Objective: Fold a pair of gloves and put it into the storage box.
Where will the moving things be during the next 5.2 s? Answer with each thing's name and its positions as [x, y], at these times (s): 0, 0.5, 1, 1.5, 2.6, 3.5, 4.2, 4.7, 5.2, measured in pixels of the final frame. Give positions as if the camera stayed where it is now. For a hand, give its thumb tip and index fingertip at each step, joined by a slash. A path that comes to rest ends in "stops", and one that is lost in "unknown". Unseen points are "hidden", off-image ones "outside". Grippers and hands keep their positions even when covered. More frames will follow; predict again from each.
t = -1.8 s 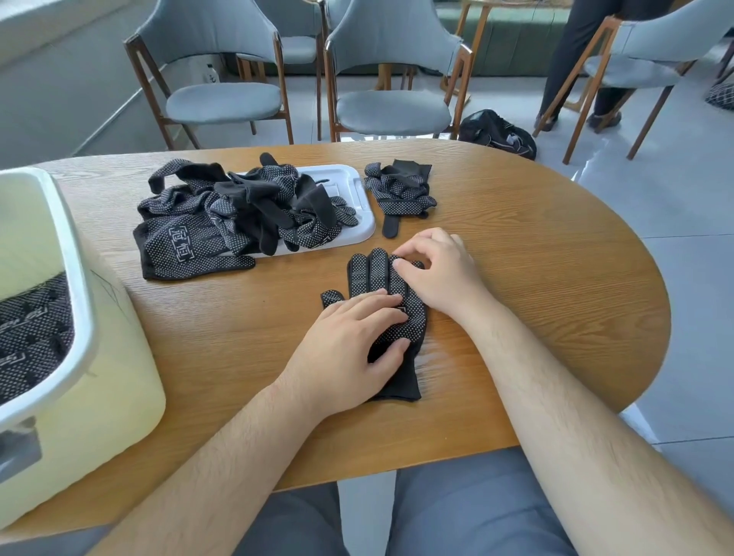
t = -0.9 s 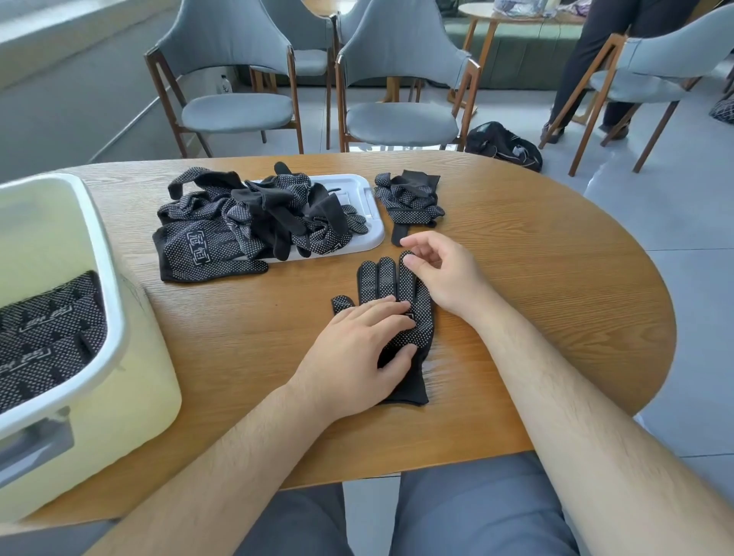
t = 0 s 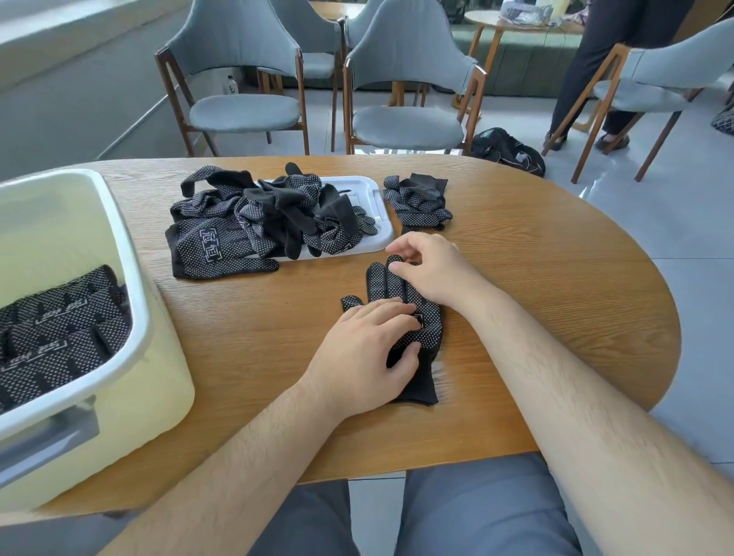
stacked pair of black dotted gloves: [417, 326] [414, 324] [412, 325] [408, 324] [411, 330] [396, 334] [400, 323] [405, 323] [398, 319]
left hand: [413, 344]/[414, 328] [408, 356]/[411, 333] [408, 355]/[411, 334] [400, 359]/[409, 351] [400, 360]/[410, 359] [382, 386]/[389, 380] [404, 331]/[397, 286] [411, 339]/[394, 284] [401, 328]/[394, 281]
right hand: [391, 261]/[386, 250] [382, 257]/[380, 251] [372, 259]/[369, 255] [368, 262]/[362, 257] [350, 289]/[340, 291] [346, 295]/[344, 294] [402, 307]/[405, 272] [419, 320]/[423, 281] [407, 319]/[403, 281]

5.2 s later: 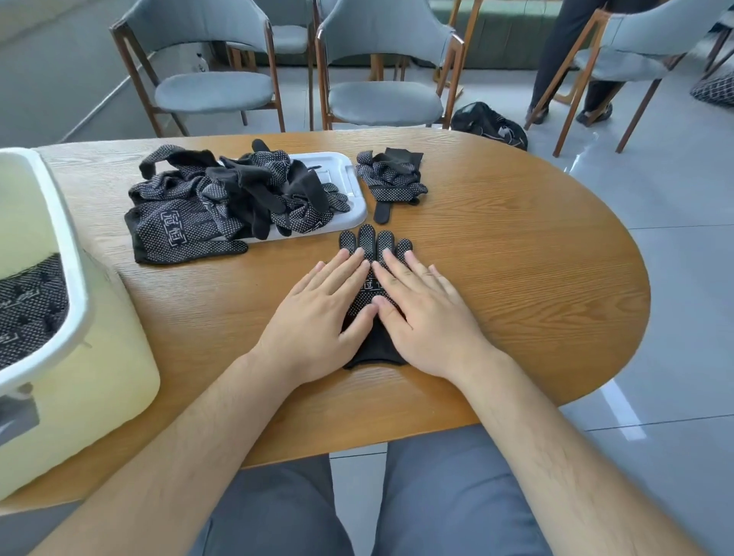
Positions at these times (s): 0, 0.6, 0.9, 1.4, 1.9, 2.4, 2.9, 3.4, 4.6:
stacked pair of black dotted gloves: [370, 295] [375, 297] [370, 290] [369, 298] [370, 297] [368, 313] [371, 309] [370, 298] [367, 276]
left hand: [372, 302]/[365, 256] [375, 365]/[365, 341] [365, 340]/[359, 331] [366, 328]/[358, 314] [361, 328]/[361, 317] [350, 337]/[358, 315] [361, 348]/[353, 311] [353, 290]/[353, 277] [358, 266]/[354, 266]
right hand: [379, 294]/[375, 257] [394, 297]/[379, 268] [383, 353]/[379, 326] [396, 325]/[392, 300] [390, 337]/[387, 314] [405, 328]/[395, 318] [392, 338]/[382, 301] [389, 288]/[394, 292] [392, 266]/[396, 262]

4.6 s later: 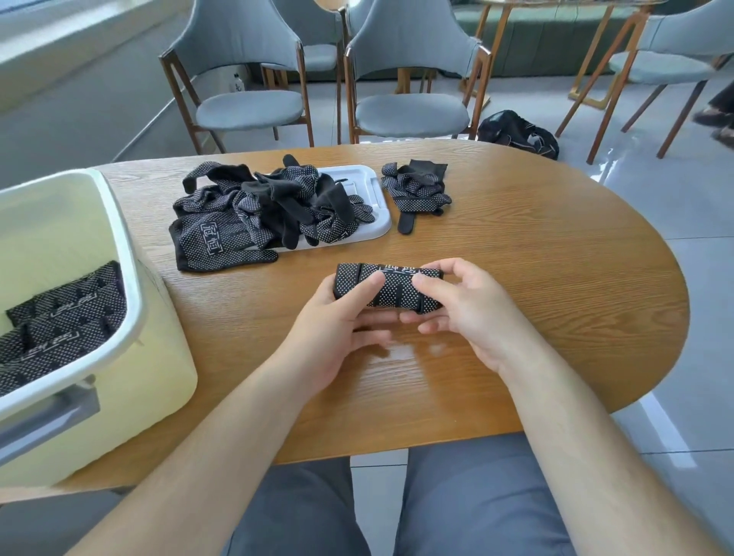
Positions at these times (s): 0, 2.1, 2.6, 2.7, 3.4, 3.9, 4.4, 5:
stacked pair of black dotted gloves: [389, 287] [56, 374] [73, 369] [75, 366] [49, 373] stops
black dotted glove: [411, 201] [411, 201] [411, 201] [411, 201] [411, 201] [411, 201] [411, 201] [398, 189]
left hand: [380, 277]/[376, 276] [39, 391]/[75, 346] unknown

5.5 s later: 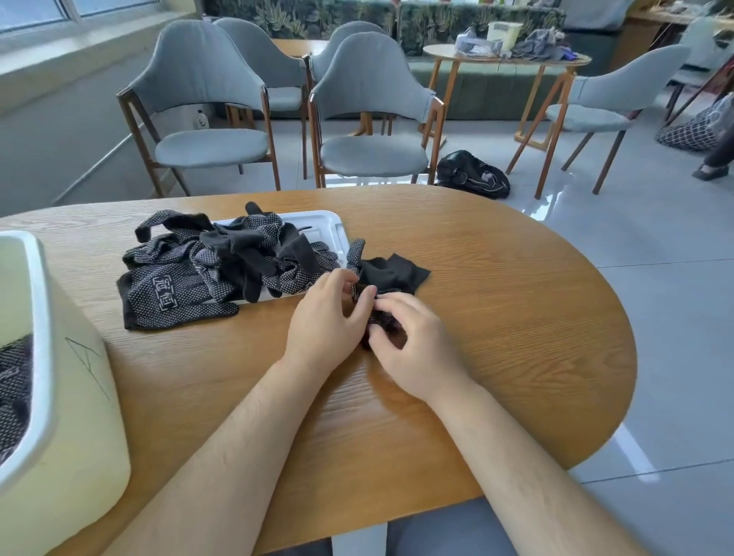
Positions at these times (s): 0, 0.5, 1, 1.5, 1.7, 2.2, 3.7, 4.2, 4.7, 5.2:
black dotted glove: [392, 276] [379, 290] [380, 300] [371, 317] [353, 318] [326, 311] [341, 381] [340, 402] stops
black dotted glove: [373, 310] [343, 293] [345, 289] hidden hidden hidden [347, 283] [383, 253] [357, 293] [337, 320]
left hand: [368, 288]/[358, 282] [325, 288]/[332, 278] [336, 284]/[347, 287] [345, 284]/[346, 274] [331, 275]/[333, 271] [309, 264]/[287, 239] [362, 408]/[355, 377] [347, 348]/[348, 346] [345, 255]/[339, 260] [312, 263]/[309, 230]
right hand: [377, 325]/[369, 303] [391, 293]/[390, 293] [406, 282]/[401, 272] [379, 276]/[383, 263] [365, 277]/[359, 274] [345, 260]/[332, 253] [365, 292]/[371, 290] [410, 236]/[409, 230] [368, 261]/[363, 249] [354, 263]/[343, 262]

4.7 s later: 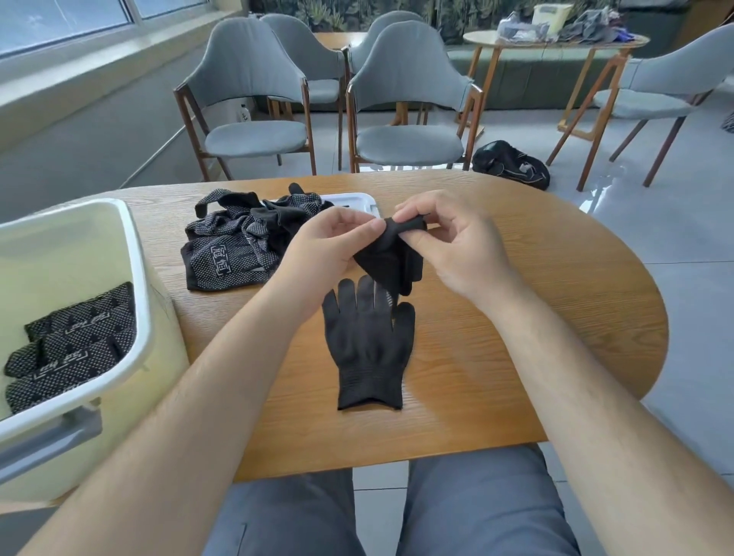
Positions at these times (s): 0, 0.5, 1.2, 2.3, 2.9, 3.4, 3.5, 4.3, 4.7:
black dotted glove: [369, 344] [369, 344] [369, 344] [369, 344] [368, 348] [381, 275] [382, 277] [377, 287] [371, 263]
black dotted glove: [391, 254] [373, 277] [370, 259] [365, 333] [365, 324] [380, 267] [382, 269] [377, 278] [371, 254]
left hand: [381, 223]/[375, 228] [352, 229]/[350, 198] [351, 190]/[353, 199] [349, 385]/[347, 376] [352, 351]/[347, 353] [364, 226]/[362, 251] [365, 230]/[360, 254] [366, 231]/[361, 235] [361, 202]/[352, 207]
right hand: [402, 229]/[397, 216] [389, 231]/[379, 230] [394, 184]/[394, 181] [391, 387]/[392, 382] [390, 355]/[389, 344] [399, 215]/[390, 226] [398, 221]/[393, 227] [392, 227]/[385, 233] [389, 201]/[389, 204]

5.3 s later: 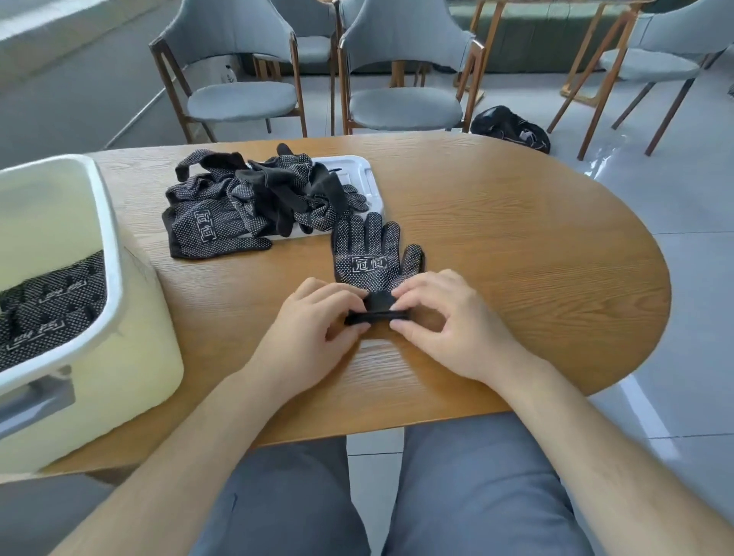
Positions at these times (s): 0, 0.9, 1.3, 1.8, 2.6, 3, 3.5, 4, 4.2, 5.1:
black dotted glove: [374, 277] [394, 301] [394, 301] [393, 297] [393, 297] [390, 293] [381, 294] [380, 295] [378, 294] [378, 309]
black dotted glove: [372, 266] [387, 290] [387, 290] [387, 286] [386, 286] [383, 283] [378, 286] [376, 287] [374, 286] [374, 300]
left hand: [365, 331]/[359, 319] [404, 313]/[395, 279] [402, 313]/[398, 280] [403, 312]/[412, 275] [402, 314]/[411, 284] [401, 316]/[409, 290] [395, 358]/[393, 332] [384, 347]/[393, 337] [383, 348]/[394, 338] [341, 319]/[339, 295]
right hand: [394, 323]/[395, 314] [413, 258]/[419, 254] [416, 265]/[418, 247] [394, 232]/[397, 231] [378, 228]/[382, 226] [376, 228]/[379, 225] [373, 230]/[373, 218] [346, 240]/[350, 235] [343, 232]/[348, 225] [337, 259]/[333, 258]

